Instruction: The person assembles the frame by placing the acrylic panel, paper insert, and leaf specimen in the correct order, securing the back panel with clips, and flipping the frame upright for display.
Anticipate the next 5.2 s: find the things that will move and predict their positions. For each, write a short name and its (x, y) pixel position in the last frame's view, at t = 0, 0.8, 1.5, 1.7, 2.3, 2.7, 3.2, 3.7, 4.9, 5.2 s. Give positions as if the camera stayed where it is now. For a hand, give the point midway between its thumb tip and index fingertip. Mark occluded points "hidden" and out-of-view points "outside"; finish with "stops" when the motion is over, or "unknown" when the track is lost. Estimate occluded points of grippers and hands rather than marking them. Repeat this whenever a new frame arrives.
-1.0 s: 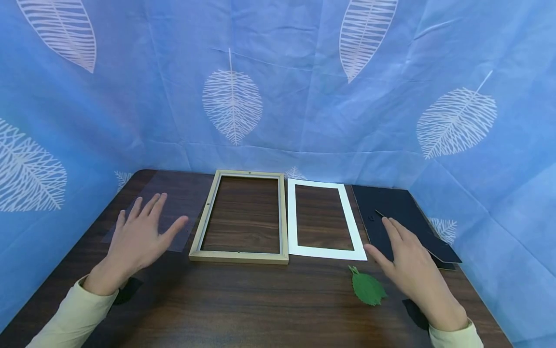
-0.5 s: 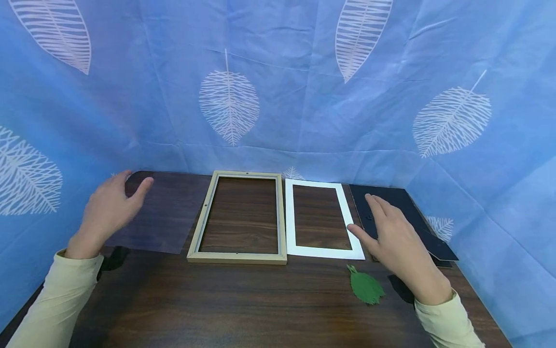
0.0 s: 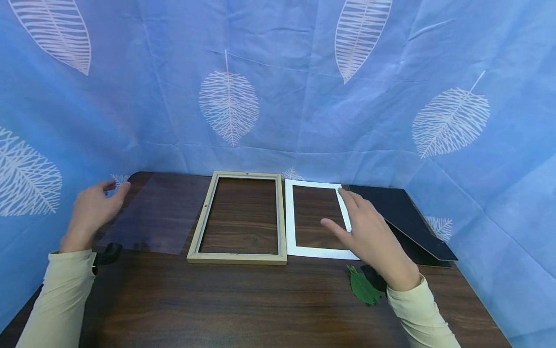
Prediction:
clear acrylic panel: (157, 210) (157, 210) (157, 210) (157, 210) (159, 211) (159, 212) (159, 210) (160, 210) (163, 207) (175, 208)
left hand: (126, 182) (131, 198) (135, 213) (132, 216) (132, 221) (130, 221) (132, 221) (131, 215) (134, 202) (148, 202)
right hand: (338, 205) (304, 223) (291, 243) (290, 245) (287, 249) stops

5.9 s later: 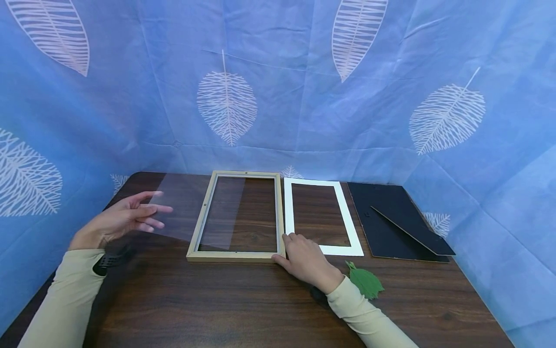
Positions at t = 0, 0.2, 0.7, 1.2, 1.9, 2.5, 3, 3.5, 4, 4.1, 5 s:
clear acrylic panel: (195, 209) (206, 209) (219, 206) (235, 207) (240, 210) stops
left hand: (168, 200) (177, 201) (191, 200) (206, 206) (213, 213) (215, 213) (216, 215) (215, 218) (214, 221) stops

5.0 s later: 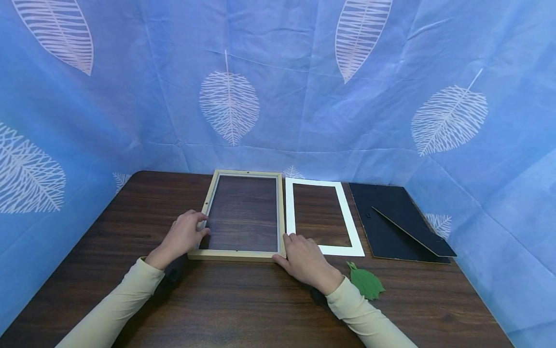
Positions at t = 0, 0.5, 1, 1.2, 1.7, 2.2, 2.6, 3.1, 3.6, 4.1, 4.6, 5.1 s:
clear acrylic panel: (243, 212) (243, 212) (243, 212) (243, 212) (243, 212) (243, 212) (243, 212) (243, 212) (245, 213) (252, 216) (262, 220) (269, 221)
wooden picture frame: (242, 213) (242, 213) (242, 213) (242, 213) (242, 213) (242, 213) (242, 213) (242, 213) (245, 214) (252, 217) (262, 221) (268, 222)
white paper mat: (321, 215) (321, 215) (321, 215) (321, 215) (320, 215) (320, 215) (320, 215) (321, 211) (331, 198) (322, 189) (314, 182) (303, 190)
left hand: (214, 224) (210, 217) (209, 220) (209, 220) (210, 220) (210, 220) (210, 220) (210, 220) (210, 222) (218, 227) (228, 233) (232, 235)
right hand: (286, 247) (302, 228) (341, 206) (353, 207) (359, 224) (360, 228) (361, 226) (360, 216) (374, 203) (370, 198) (363, 195) (351, 201)

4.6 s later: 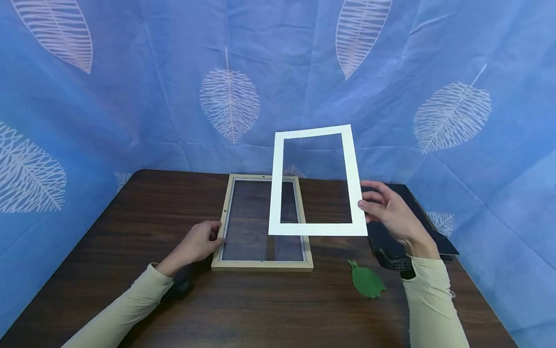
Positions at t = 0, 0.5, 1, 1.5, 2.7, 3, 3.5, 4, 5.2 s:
clear acrylic panel: (263, 218) (270, 220) (277, 221) stops
wooden picture frame: (263, 219) (269, 221) (277, 222) stops
white paper mat: (315, 180) (304, 188) (293, 194) (284, 200) (280, 215) (279, 216) (279, 217) stops
left hand: (229, 231) (233, 234) (243, 234) (249, 220) (249, 233) (250, 235) (250, 240) (252, 239) (244, 231)
right hand: (364, 193) (352, 200) (341, 205) (330, 210) (323, 230) (323, 232) (321, 235) (321, 236) (335, 226)

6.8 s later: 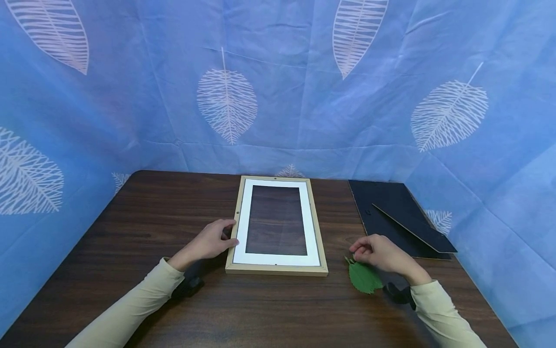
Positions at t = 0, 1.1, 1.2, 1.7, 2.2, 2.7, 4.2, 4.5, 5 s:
green leaf: (364, 276) (362, 257) (362, 252) (343, 224) (317, 202) (295, 191) (275, 198) stops
right hand: (360, 256) (363, 238) (365, 232) (360, 210) (337, 195) (318, 191) (293, 201) stops

